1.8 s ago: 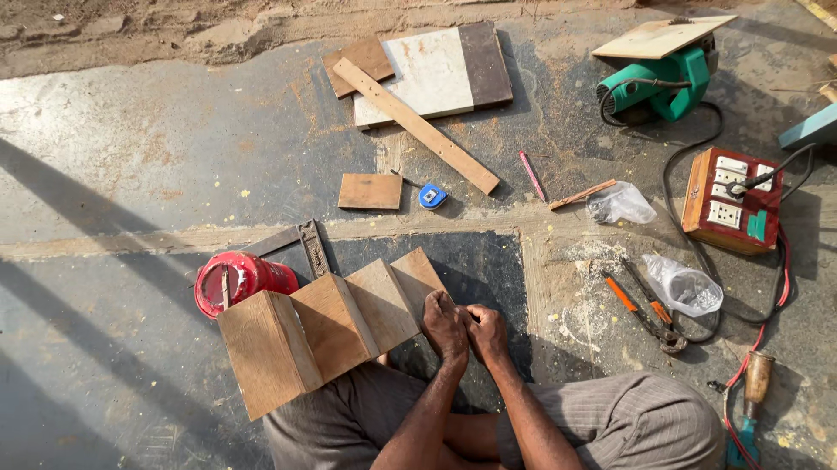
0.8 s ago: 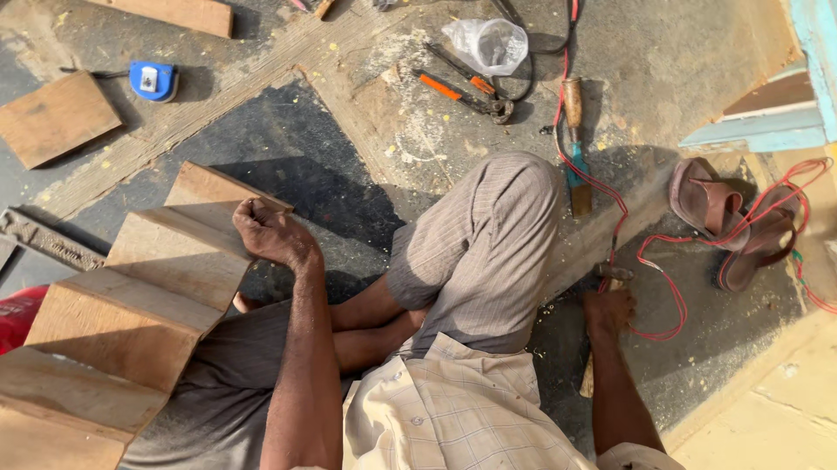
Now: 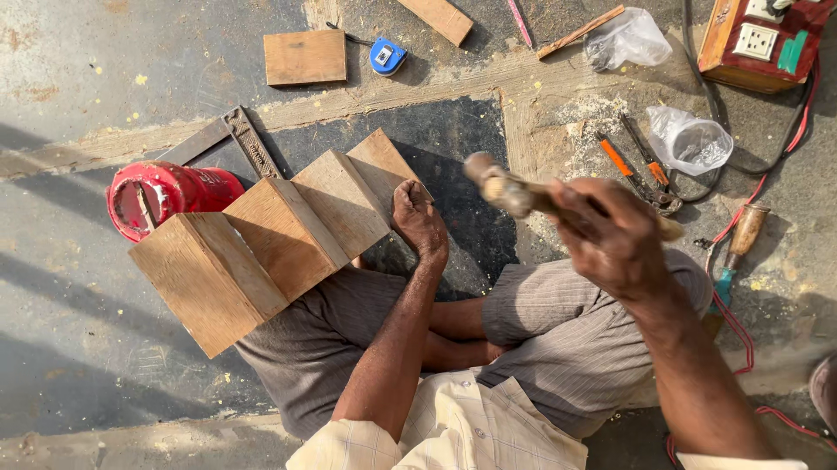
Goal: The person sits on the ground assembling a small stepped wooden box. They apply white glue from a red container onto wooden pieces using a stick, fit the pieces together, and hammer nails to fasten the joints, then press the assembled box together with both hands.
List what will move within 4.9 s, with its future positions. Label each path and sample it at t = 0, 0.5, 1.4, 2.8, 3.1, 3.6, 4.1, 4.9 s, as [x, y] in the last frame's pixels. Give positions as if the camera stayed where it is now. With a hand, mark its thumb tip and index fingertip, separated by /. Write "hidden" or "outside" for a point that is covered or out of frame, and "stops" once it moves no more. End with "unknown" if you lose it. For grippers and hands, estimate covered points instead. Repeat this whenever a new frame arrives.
wooden-handled hammer: [562, 202] [497, 194] [498, 194] [499, 191] [498, 187] [541, 171] stops
stepped wooden box: [275, 242] [289, 234] [298, 224] [302, 221] [302, 217] [310, 220] [307, 225] [311, 212]
left hand: [414, 183]/[418, 181] [424, 175]/[427, 173] [427, 171]/[429, 169] [445, 189]/[413, 174] [446, 190]/[414, 176] [444, 207]/[411, 177] [448, 199]/[409, 176] [451, 200]/[410, 171]
right hand: [540, 208]/[546, 173] [480, 193]/[466, 162] [482, 192]/[468, 161] [476, 187]/[463, 160] [476, 185]/[464, 155] [466, 172]/[471, 138] [429, 173]/[430, 167] [426, 169]/[429, 156]

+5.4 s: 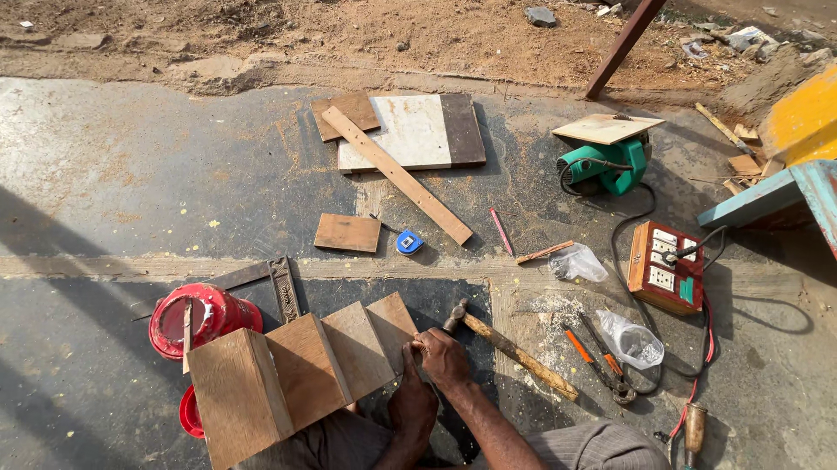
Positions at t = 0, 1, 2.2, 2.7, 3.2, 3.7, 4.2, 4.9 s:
left hand: [425, 385]/[403, 347] [423, 384]/[401, 347] [419, 381]/[403, 342] [420, 381]/[402, 343] [420, 381]/[402, 341] [432, 368]/[423, 355] [399, 307]/[396, 291] [400, 306]/[393, 293]
right hand: [417, 343]/[417, 335] [417, 343]/[420, 334] [417, 340]/[419, 336] [414, 338]/[419, 331] [419, 340]/[426, 330] [425, 353]/[429, 354] [423, 347]/[425, 353] [430, 361]/[425, 357]

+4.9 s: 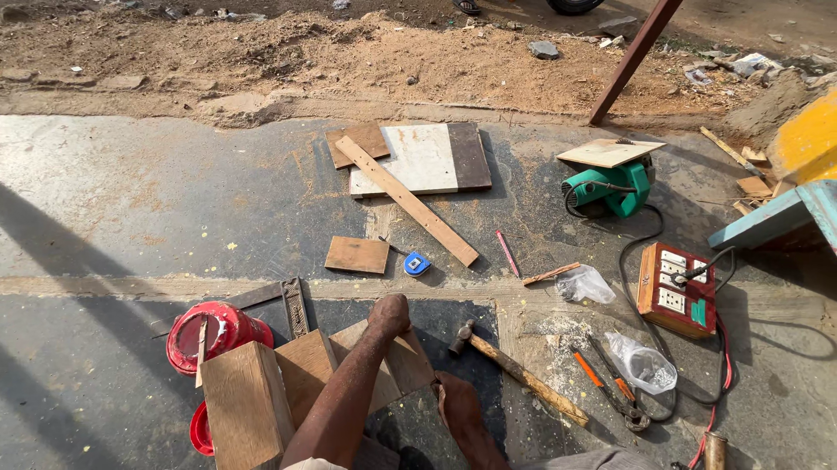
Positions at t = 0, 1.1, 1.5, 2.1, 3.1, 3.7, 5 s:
wooden-handled hammer: [521, 375] [521, 375] [521, 375] [521, 375] [521, 375] [514, 376] [495, 376]
stepped wooden box: [307, 388] [296, 399] [278, 408] [270, 409] [268, 410] [270, 413] [303, 392]
left hand: [409, 328]/[402, 315] [407, 333]/[398, 316] [404, 341]/[392, 323] [393, 343]/[385, 327] [394, 345]/[384, 328] [395, 342]/[387, 325] [405, 326]/[403, 315]
right hand: [439, 384]/[435, 380] [436, 392]/[435, 379] [431, 392]/[427, 380] [425, 402]/[425, 388] [417, 389]/[419, 380] [497, 375]/[496, 351] [482, 380]/[467, 353]

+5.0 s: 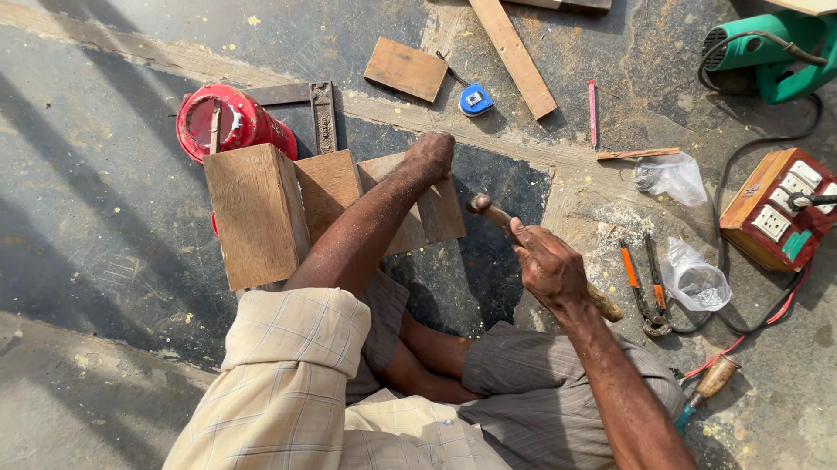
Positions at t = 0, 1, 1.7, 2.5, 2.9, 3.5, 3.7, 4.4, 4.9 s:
wooden-handled hammer: [543, 256] [520, 266] [524, 262] [538, 276] [542, 274] [544, 286] stops
stepped wooden box: [324, 209] [324, 211] [323, 213] [321, 212] [313, 219] [299, 226] [304, 228] [294, 223] [306, 221]
left hand: [444, 172]/[444, 159] [445, 175]/[442, 161] [446, 176]/[446, 159] [447, 178]/[444, 162] [442, 181]/[441, 162] [439, 186]/[425, 165] [435, 180]/[423, 167] [421, 180]/[414, 172] [431, 185]/[430, 183]
right hand: [515, 251]/[512, 221] [502, 255]/[502, 227] [502, 259]/[507, 230] [512, 260]/[511, 228] [539, 247]/[537, 238] [714, 234]/[709, 225] [684, 296]/[683, 294] [662, 286]/[666, 290] [694, 320]/[698, 306]

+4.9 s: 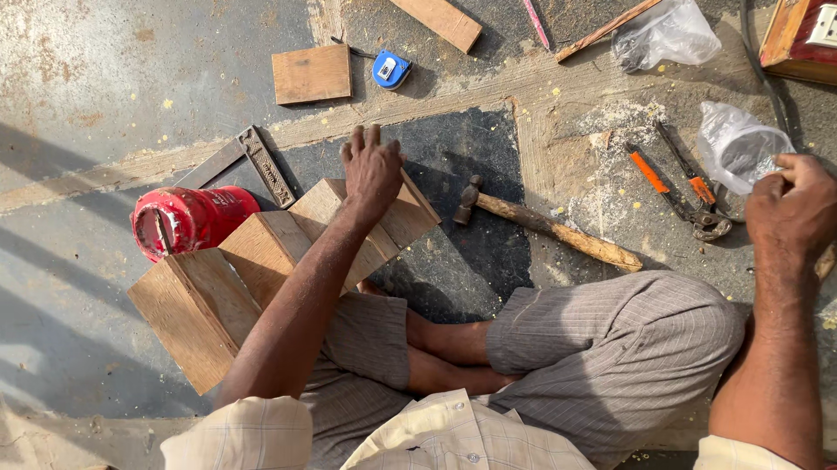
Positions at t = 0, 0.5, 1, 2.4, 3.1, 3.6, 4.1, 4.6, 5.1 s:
wooden-handled hammer: [549, 228] [549, 228] [549, 228] [477, 178] [484, 167] [494, 163] [478, 172] [453, 157] [480, 167]
stepped wooden box: [272, 270] [276, 267] [276, 267] [280, 266] [280, 260] stops
small metal nail: hidden [508, 198] [445, 205] hidden hidden hidden hidden hidden hidden
left hand: [398, 161]/[396, 160] [446, 209]/[449, 196] [447, 206]/[446, 200] [401, 157]/[398, 151] [399, 145]/[402, 144] [410, 143]/[401, 139] [448, 178]/[419, 158] stops
right hand: [776, 184]/[778, 162] [523, 197]/[521, 198] [460, 195]/[457, 195] [452, 183]/[440, 146] [455, 170]/[440, 137] [459, 166]/[441, 131] [450, 170]/[430, 136] [448, 158]/[434, 124] [452, 166]/[438, 132]

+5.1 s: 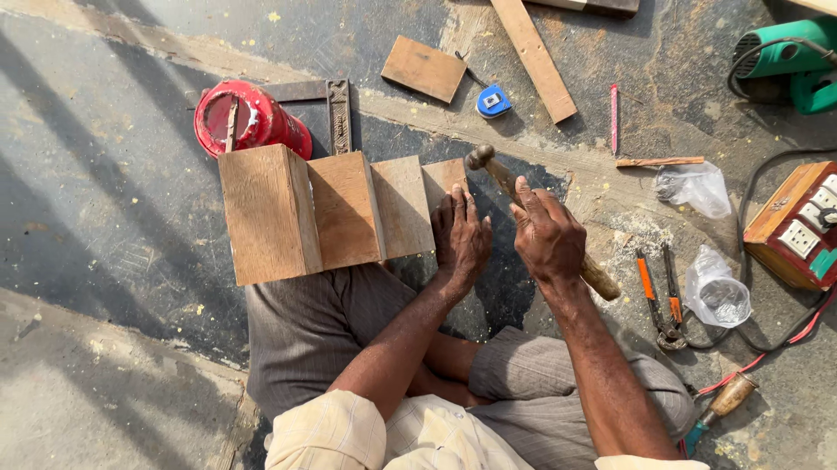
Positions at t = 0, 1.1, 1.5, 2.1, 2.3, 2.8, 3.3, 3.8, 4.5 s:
wooden-handled hammer: [541, 222] [550, 260] [550, 260] [550, 260] [550, 260] [530, 216] [525, 212] [525, 219] [520, 221]
stepped wooden box: [337, 213] [297, 221] [298, 220] [305, 214] [303, 214] [336, 212] [343, 217] [338, 219] [334, 222]
left hand: [485, 221]/[466, 196] [431, 184]/[426, 180] [436, 175]/[426, 176] [443, 175]/[423, 175] [449, 174]/[424, 165] [466, 174]/[445, 161] [468, 178]/[448, 167] [465, 179]/[446, 167] [456, 177]/[444, 170]
right hand: [509, 211]/[516, 180] [447, 228]/[450, 206] [445, 213]/[446, 196] [447, 210]/[449, 198] [475, 222]/[483, 212] [518, 226]/[527, 187] [518, 215]/[525, 183] [517, 218]/[527, 194] [513, 224]/[523, 206]

